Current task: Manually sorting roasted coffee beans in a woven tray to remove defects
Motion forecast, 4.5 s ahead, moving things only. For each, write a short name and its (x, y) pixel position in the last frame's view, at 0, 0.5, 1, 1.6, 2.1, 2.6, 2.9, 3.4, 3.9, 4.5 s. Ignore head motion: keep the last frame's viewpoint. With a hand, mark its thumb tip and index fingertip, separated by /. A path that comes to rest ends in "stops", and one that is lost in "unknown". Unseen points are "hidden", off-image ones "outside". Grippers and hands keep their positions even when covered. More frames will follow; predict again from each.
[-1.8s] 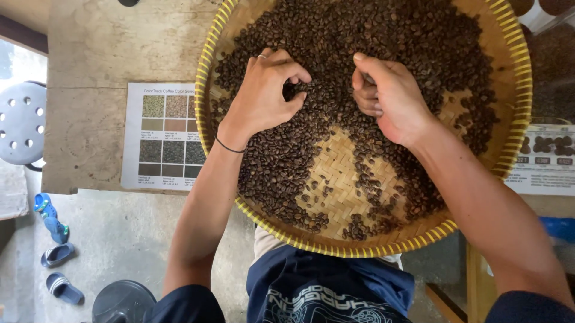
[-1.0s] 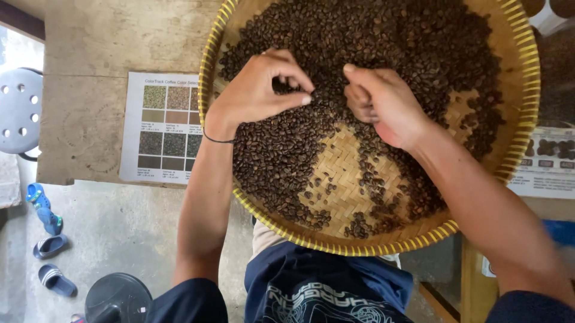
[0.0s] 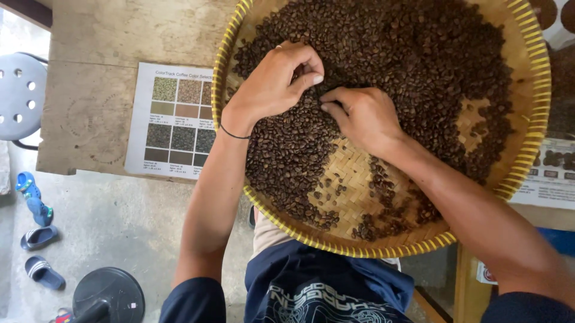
small handful of defective coffee beans: hidden hidden hidden hidden hidden (367, 99) hidden hidden hidden (379, 107)
left hand: (321, 77)/(318, 79) (338, 67)/(328, 64) (333, 109)/(332, 98) (320, 91)/(316, 90) (327, 77)/(318, 78) (369, 93)/(360, 88) (355, 106)/(356, 100) (347, 106)/(346, 104) (339, 108)/(337, 109) (382, 96)/(377, 91)
right hand: (325, 104)/(320, 97) (371, 61)/(370, 78) (358, 75)/(351, 93) (329, 102)/(324, 96) (335, 93)/(331, 89) (357, 80)/(352, 85) (370, 64)/(384, 92) (370, 113)/(362, 113) (368, 116)/(359, 113) (373, 86)/(367, 97)

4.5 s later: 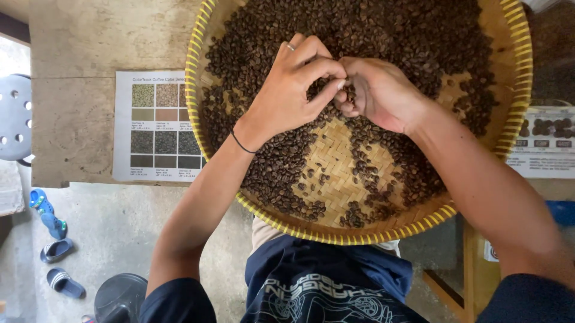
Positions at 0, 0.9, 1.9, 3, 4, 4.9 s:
small handful of defective coffee beans: (349, 92) hidden hidden (353, 91) hidden (379, 102)
left hand: (347, 80)/(341, 76) (320, 82)/(317, 78) (319, 101)/(319, 100) (354, 86)/(352, 78) (351, 106)/(345, 102) (363, 76)/(374, 73)
right hand: (341, 71)/(336, 83) (335, 97)/(334, 100) (380, 58)/(378, 52) (347, 58)/(341, 81) (366, 128)/(364, 120) (383, 73)/(361, 78)

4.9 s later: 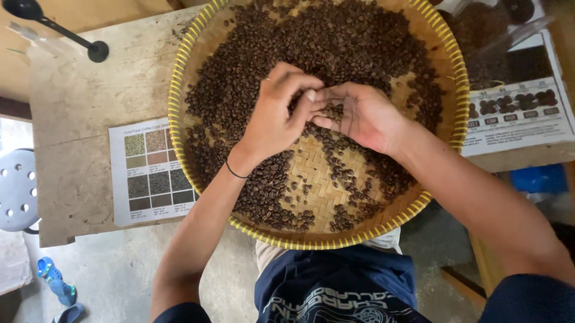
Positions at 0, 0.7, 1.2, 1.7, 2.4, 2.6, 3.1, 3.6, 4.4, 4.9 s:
left hand: (311, 93)/(319, 89) (337, 119)/(333, 77) (339, 124)/(332, 79) (311, 108)/(313, 82) (255, 83)/(256, 62) (238, 76)/(249, 57) (248, 84)/(249, 64) (256, 92)/(250, 66) (278, 140)/(279, 130) (272, 121)/(265, 120)
right hand: (330, 87)/(314, 94) (406, 44)/(408, 88) outside (374, 70)/(371, 45) (256, 175)/(253, 112) (259, 207)/(232, 164) (271, 146)/(258, 108) (330, 92)/(312, 85) (328, 91)/(319, 91) (318, 123)/(311, 120)

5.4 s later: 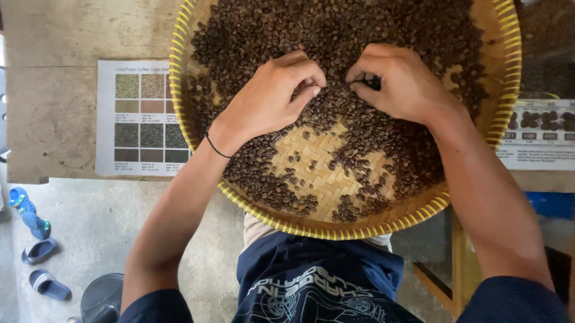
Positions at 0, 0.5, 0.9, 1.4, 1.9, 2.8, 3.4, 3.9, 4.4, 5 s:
left hand: (317, 90)/(319, 89) (343, 116)/(340, 111) (342, 118)/(344, 113) (343, 121)/(342, 115) (341, 97)/(339, 102) (355, 71)/(359, 68) (340, 57)/(343, 47) (344, 111)/(343, 102) (338, 86)/(334, 84) (372, 119)/(373, 110)
right hand: (353, 88)/(348, 77) (368, 106)/(357, 102) (358, 109)/(353, 104) (371, 77)/(369, 76) (360, 118)/(350, 117) (364, 58)/(363, 72) (362, 44)/(387, 75) (365, 116)/(361, 114) (383, 71)/(386, 73) (405, 43)/(400, 45)

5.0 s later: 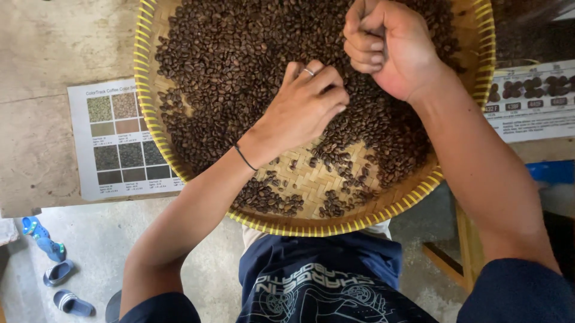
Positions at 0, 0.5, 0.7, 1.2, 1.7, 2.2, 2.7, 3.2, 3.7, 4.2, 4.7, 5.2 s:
pile of roasted coffee beans: (304, 72) (304, 72) (304, 72) (304, 72) (304, 72) (304, 72) (304, 72) (304, 72) (304, 72) (304, 72) (305, 85) (314, 67)
small handful of defective coffee beans: hidden (348, 71) hidden hidden hidden hidden hidden hidden hidden (416, 69) (416, 74) hidden
left hand: (345, 110)/(344, 101) (324, 66)/(319, 64) (320, 66)/(319, 59) (330, 155)/(332, 148) (320, 87)/(312, 83) (325, 151)/(324, 141) (311, 140)/(314, 138) (319, 120)/(313, 119) (312, 86)/(322, 76) (317, 85)/(299, 38) (340, 108)/(351, 71) (376, 90)/(396, 44)
right hand: (361, 28)/(355, 32) (323, 47)/(326, 71) (321, 41)/(329, 71) (330, 30)/(360, 53) (313, 59)/(320, 90) (316, 83)/(314, 88) (325, 149)/(317, 137) (348, 89)/(347, 99) (358, 75)/(387, 105) (405, 41)/(409, 62) (420, 45)/(396, 46) (420, 55)/(441, 95)

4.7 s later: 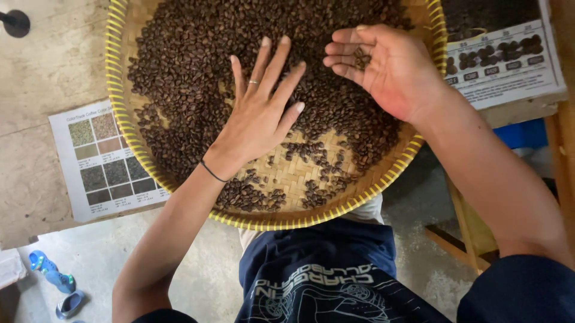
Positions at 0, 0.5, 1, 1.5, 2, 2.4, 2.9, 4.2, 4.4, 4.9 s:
pile of roasted coffee beans: (270, 85) (271, 66) (280, 69) (271, 64) (267, 69) (267, 72) (260, 70) (259, 75) stops
left hand: (302, 102)/(305, 66) (329, 80)/(339, 35) (362, 93)/(369, 50) (304, 90)/(321, 45) (209, 46)/(200, 9) (192, 40)/(193, 12) (179, 44)/(187, 13) (212, 85)/(216, 73) (215, 91)/(216, 81) (221, 93)/(220, 88)
right hand: (359, 32)/(339, 36) (358, 41)/(382, 75) outside (352, 87)/(364, 35) (239, 95)/(248, 41) (260, 116)/(225, 113) (304, 2)/outside (237, 59)/(223, 54) (243, 51)/(231, 47) (251, 49)/(239, 40)

